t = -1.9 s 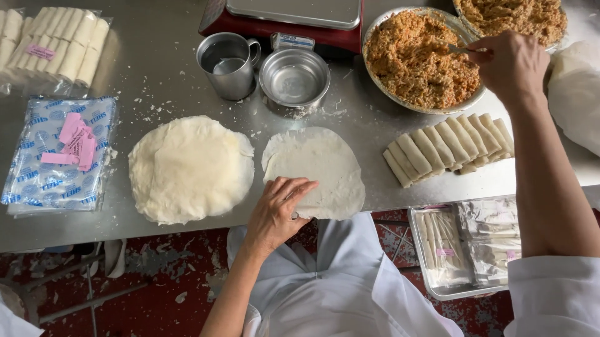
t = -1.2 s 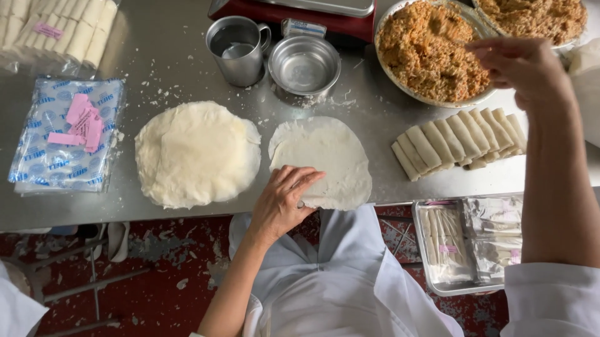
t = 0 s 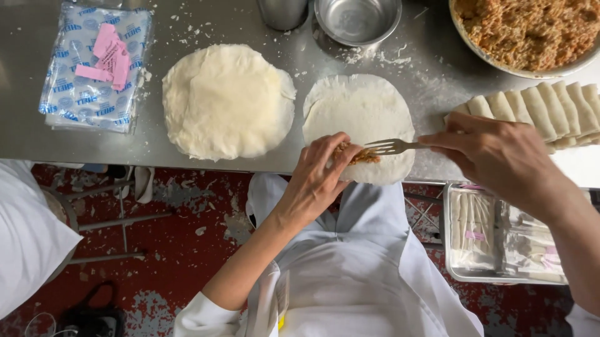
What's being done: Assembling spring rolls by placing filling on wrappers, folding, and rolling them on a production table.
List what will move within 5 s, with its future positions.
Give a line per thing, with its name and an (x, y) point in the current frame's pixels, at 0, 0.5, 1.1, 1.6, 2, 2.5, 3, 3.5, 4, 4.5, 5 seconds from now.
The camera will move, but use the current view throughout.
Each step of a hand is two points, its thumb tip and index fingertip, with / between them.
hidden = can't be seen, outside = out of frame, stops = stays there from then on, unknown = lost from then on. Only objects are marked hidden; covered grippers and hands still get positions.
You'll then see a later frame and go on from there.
metal fork: (409, 145) (575, 27) (539, 72) stops
spring roll wrapper: (359, 126) (365, 121) (360, 116) (359, 119) (359, 112) (363, 110) (354, 106) (353, 110) (352, 100) (357, 97) (352, 97)
left hand: (350, 178)/(357, 141) (347, 141)/(341, 135) (349, 157)/(351, 135) (320, 134)/(321, 131) (317, 141)/(320, 136) (352, 135)/(362, 123) (347, 147)/(362, 129) (347, 146)/(353, 104) (341, 131)/(352, 110) (351, 115)/(358, 102) (339, 121)/(352, 102)
right hand: (436, 148)/(418, 140) outside/(582, 33) (363, 158)/(349, 138) (404, 128)/(400, 104) (342, 140)/(330, 117) (375, 138)/(367, 106) (387, 133)/(375, 113) (361, 128)/(359, 124) (369, 122)/(353, 113) (367, 88)/(363, 46) (361, 67)/(356, 42)

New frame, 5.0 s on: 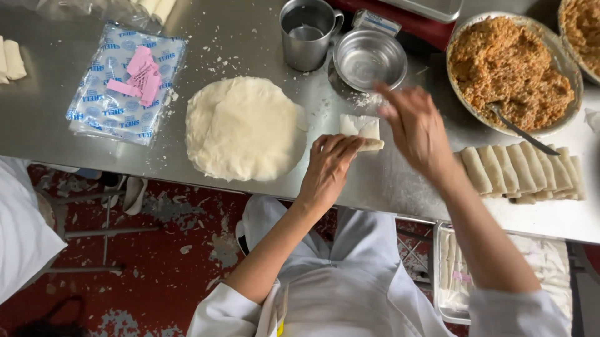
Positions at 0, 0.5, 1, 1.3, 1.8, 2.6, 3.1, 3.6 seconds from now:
spring roll wrapper: (362, 136) (360, 145) (366, 140) (366, 136) (366, 132) (366, 120) (369, 211) (388, 218)
left hand: (350, 155)/(363, 140) (344, 163)/(362, 146) (359, 158)/(367, 134) (357, 133)/(355, 136) (350, 136)/(356, 130) (352, 125)/(358, 113) (365, 225)/(372, 193) (401, 229)/(402, 208)
right hand: (377, 113)/(373, 92) (354, 146)/(345, 111) (375, 148)/(372, 133) (373, 136)/(376, 132) (377, 135)/(375, 129) (365, 125)/(372, 106) (377, 213)/(371, 186) (386, 221)/(390, 202)

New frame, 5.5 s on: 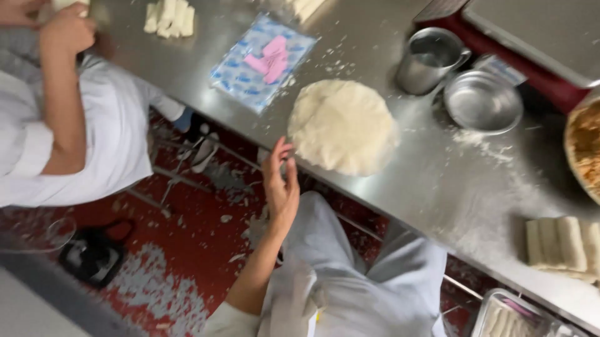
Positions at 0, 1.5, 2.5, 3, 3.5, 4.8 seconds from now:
spring roll wrapper: (343, 126) (450, 198) (443, 198) stops
left hand: (293, 160)/(286, 139) (438, 193)/(459, 172) (437, 248)/(444, 206) (435, 246)/(461, 207) (419, 225)/(436, 213) (419, 220)/(442, 202)
right hand: (509, 203)/(512, 191) (487, 171)/(496, 146) (422, 180)/(435, 146) (454, 180)/(469, 151) outside outside

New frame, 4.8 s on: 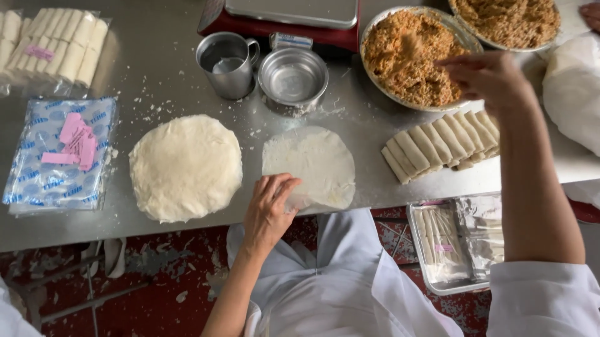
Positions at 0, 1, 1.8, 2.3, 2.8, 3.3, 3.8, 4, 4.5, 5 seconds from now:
metal fork: (441, 65) (340, 189) (498, 62) (486, 43) (470, 72) (443, 93) (346, 178) (341, 173) (387, 142) (430, 112)
spring roll wrapper: (310, 168) (310, 168) (310, 168) (310, 168) (310, 168) (310, 168) (310, 168) (310, 168) (312, 156) (304, 155)
left hand: (298, 203)/(298, 180) (309, 207)/(287, 175) (306, 211)/(293, 177) (303, 210)/(293, 175) (307, 208)/(298, 178) (311, 208)/(299, 180) (309, 208)/(304, 203) (316, 200)/(307, 194) (288, 157)/(284, 151) (303, 190)/(301, 173)
right hand: (450, 69)/(441, 71) (363, 191)/(347, 184) (520, 59)/(514, 53) (498, 38)/(490, 40) (501, 62)/(494, 75) (456, 102)/(456, 91) (363, 172)/(360, 168) (360, 170)/(355, 165) (420, 94)/(423, 87) (309, 188)/(298, 169)

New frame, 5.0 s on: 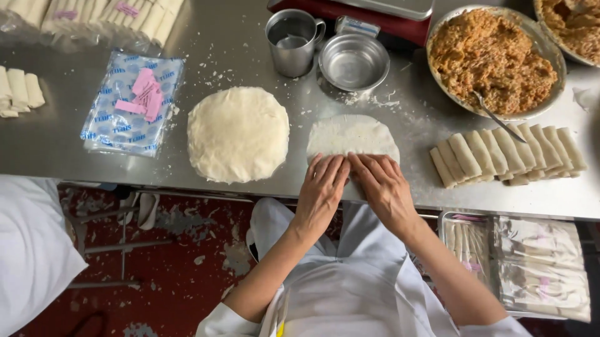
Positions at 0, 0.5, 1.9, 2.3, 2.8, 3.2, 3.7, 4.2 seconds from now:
left hand: (347, 177)/(349, 160) (323, 160)/(322, 154) (344, 171)/(356, 161) (344, 177)/(354, 157) (343, 180)/(348, 163) (342, 177)/(349, 159) (351, 177)/(353, 159) (337, 166)/(347, 154)
right hand: (356, 174)/(349, 154) (382, 159)/(380, 146) (377, 165)/(367, 149) (363, 160)/(354, 156) (324, 81)/(344, 86) (345, 151)/(336, 118) (329, 138)/(323, 122) (355, 162)/(353, 157)

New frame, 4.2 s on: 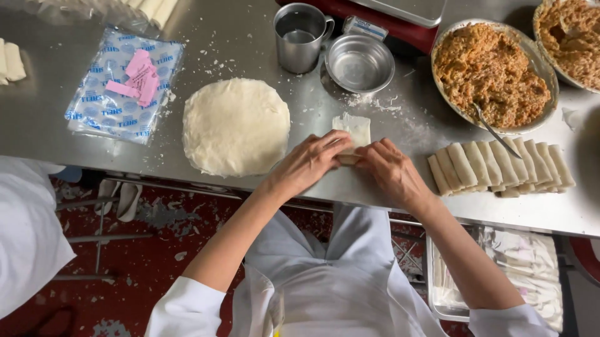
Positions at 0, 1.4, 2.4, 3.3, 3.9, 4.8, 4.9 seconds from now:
spring roll wrapper: (351, 145) (351, 129) (365, 138) (441, 205) (594, 166) hidden hidden
left hand: (336, 164)/(348, 152) (341, 133)/(345, 134) (355, 145)/(361, 134) (445, 216)/(459, 195) (389, 199)/(401, 182) (202, 183)/(187, 160) (175, 187)/(155, 166)
right hand: (356, 161)/(354, 156) (366, 134)/(360, 125) (380, 138)/(377, 132) (462, 200)/(455, 193) outside unknown

